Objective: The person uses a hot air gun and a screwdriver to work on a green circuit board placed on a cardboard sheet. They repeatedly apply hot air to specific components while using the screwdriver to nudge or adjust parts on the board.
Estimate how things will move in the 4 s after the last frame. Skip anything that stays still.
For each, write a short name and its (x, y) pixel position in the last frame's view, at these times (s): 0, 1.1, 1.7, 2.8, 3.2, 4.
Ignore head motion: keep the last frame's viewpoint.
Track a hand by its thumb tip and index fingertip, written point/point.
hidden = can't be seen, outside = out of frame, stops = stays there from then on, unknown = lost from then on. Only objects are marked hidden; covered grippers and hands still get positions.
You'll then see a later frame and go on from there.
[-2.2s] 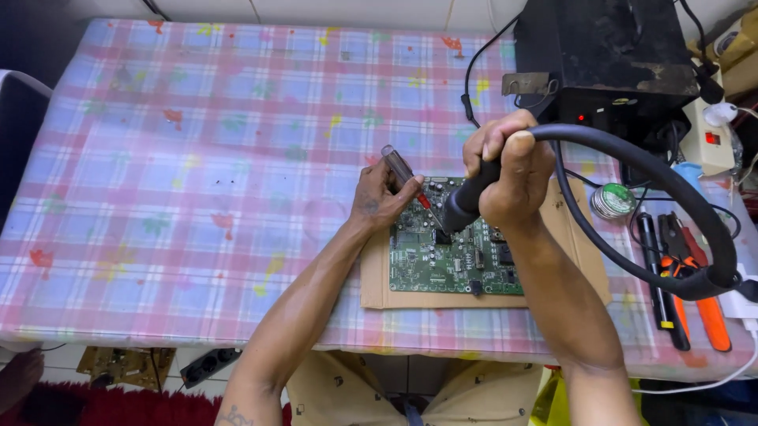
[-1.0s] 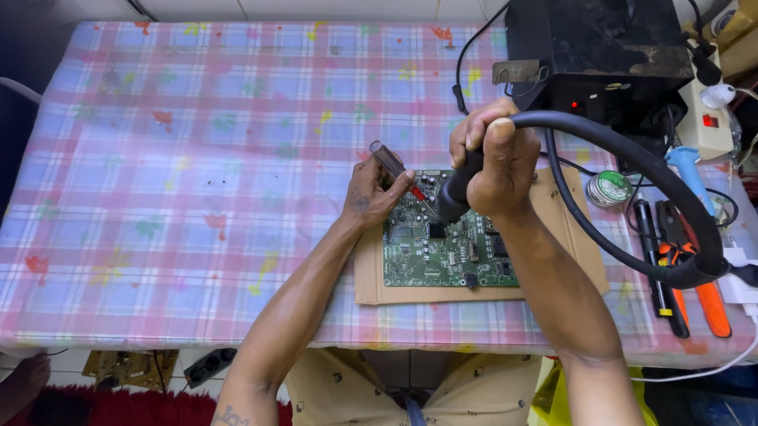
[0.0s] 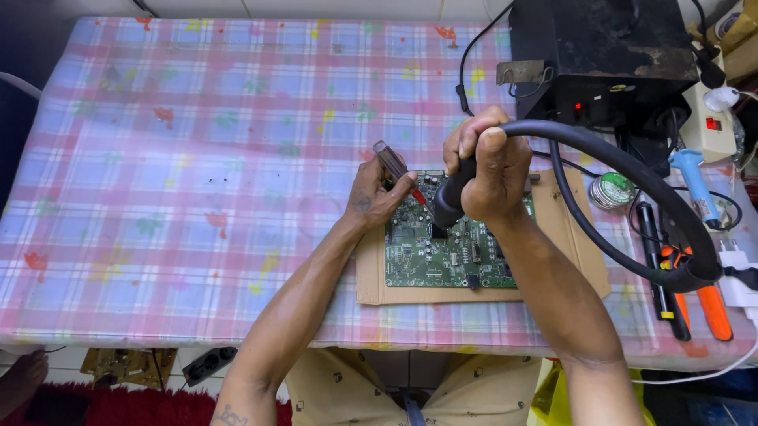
black hot air gun: (456, 187) (455, 188) (454, 189) (458, 189) (471, 184) (479, 179)
left hand: (411, 169)/(408, 174) (397, 167)/(390, 167) (402, 170)/(397, 168) (407, 173)/(405, 173) (417, 177)/(412, 178) (408, 167)/(405, 170)
right hand: (500, 132)/(462, 156) (500, 132)/(463, 155) (502, 131)/(464, 155) (508, 128)/(470, 152) (534, 122)/(487, 145) (552, 116)/(499, 139)

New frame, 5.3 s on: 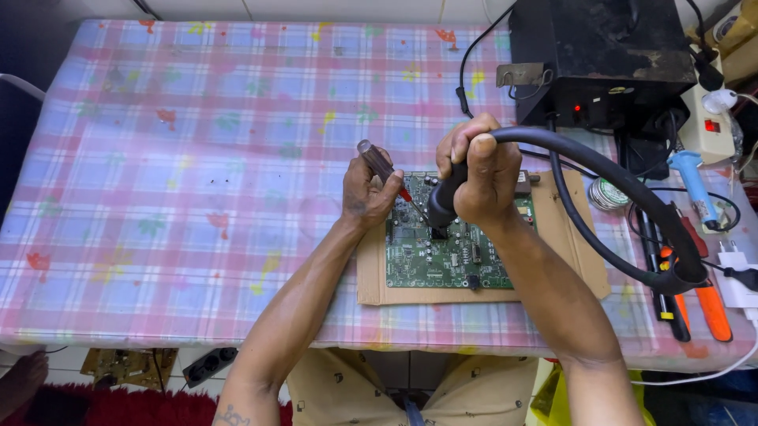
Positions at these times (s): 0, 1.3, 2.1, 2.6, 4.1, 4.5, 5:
left hand: (398, 171)/(388, 162) (406, 174)/(401, 171) stops
right hand: (489, 139)/(453, 163) (492, 137)/(459, 166) (490, 148)/(459, 177) (503, 131)/(468, 162) (502, 138)/(465, 168) (498, 139)/(462, 170) (495, 137)/(462, 170)

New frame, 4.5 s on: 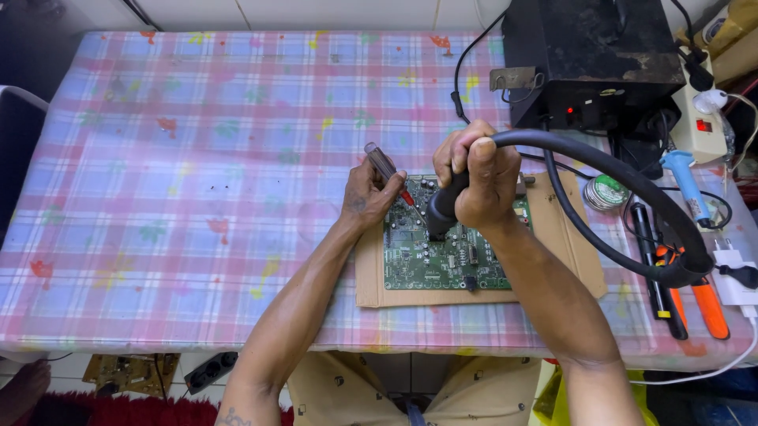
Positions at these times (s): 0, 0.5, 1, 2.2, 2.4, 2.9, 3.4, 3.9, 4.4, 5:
black hot air gun: (449, 196) (449, 197) (458, 193) (460, 190) (461, 189) (464, 183) (460, 186) (461, 184) (456, 187) (455, 190)
right hand: (489, 142)/(455, 173) (485, 140)/(455, 173) (495, 133)/(463, 167) (500, 127)/(467, 161) (504, 126)/(470, 160) (512, 113)/(476, 148) (507, 118)/(471, 151) (508, 118)/(473, 151) (502, 123)/(466, 155) (496, 128)/(463, 159)

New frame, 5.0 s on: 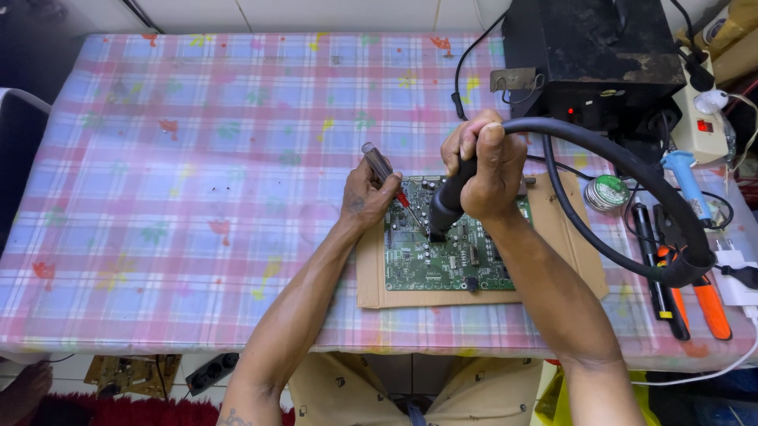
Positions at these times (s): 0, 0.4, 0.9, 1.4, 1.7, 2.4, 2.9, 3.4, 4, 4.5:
black hot air gun: (455, 191) (455, 189) (457, 188) (455, 191) (455, 192) (457, 189) (455, 191) (458, 189) (468, 178) (473, 176)
left hand: (395, 171)/(391, 174) (399, 173)/(396, 176) (404, 176)/(399, 178) (408, 177)/(401, 178) (403, 174)/(398, 176) (409, 177)/(404, 176) (402, 172)/(398, 177) (410, 177)/(403, 181) stops
right hand: (496, 128)/(463, 159) (496, 126)/(462, 158) (502, 124)/(467, 156) (500, 128)/(465, 159) (496, 128)/(464, 161) (503, 125)/(467, 157) (495, 126)/(461, 161) (491, 120)/(459, 154) (516, 107)/(478, 141) (533, 102)/(491, 134)

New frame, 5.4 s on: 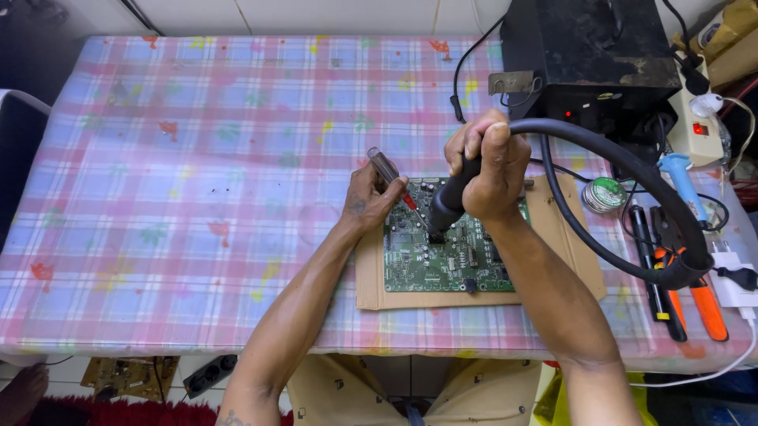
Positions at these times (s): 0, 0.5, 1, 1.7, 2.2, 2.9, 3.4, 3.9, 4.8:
black hot air gun: (456, 192) (453, 194) (451, 194) (597, 155) outside (673, 160) (512, 171) (559, 166) (532, 172)
left hand: (401, 173)/(396, 182) (404, 176)/(398, 181) (404, 177)/(398, 183) (411, 180)/(399, 185) (411, 181)/(400, 185) (411, 180)/(376, 154) (416, 184)/(373, 139) (452, 255)/(463, 243) (434, 244)/(449, 234)
right hand: (505, 128)/(469, 159) (497, 132)/(464, 162) (486, 132)/(457, 165) (732, 52)/(701, 75) outside outside (579, 107)/(520, 133) (670, 101)/(591, 121) (620, 99)/(553, 124)

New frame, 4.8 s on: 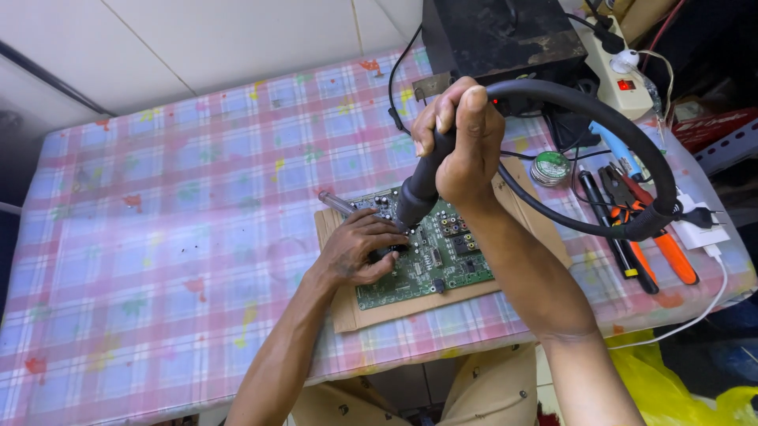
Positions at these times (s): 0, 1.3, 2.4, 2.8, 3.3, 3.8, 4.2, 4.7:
black hot air gun: (429, 175) (393, 199) (392, 206) (391, 202) (401, 194) (409, 186) (421, 178) (425, 179)
left hand: (395, 254)/(408, 241) (356, 202)/(312, 166) (348, 196)/(320, 164) (346, 194)/(317, 164) (336, 187)/(311, 164) (337, 188)/(313, 165) (339, 190)/(323, 168) (351, 198)/(344, 185)
right hand: (476, 94)/(439, 127) (404, 131)/(387, 164) (390, 138)/(375, 170) (399, 135)/(384, 168) (419, 126)/(402, 153) (439, 117)/(416, 144) (461, 104)/(433, 130) (472, 90)/(443, 122)

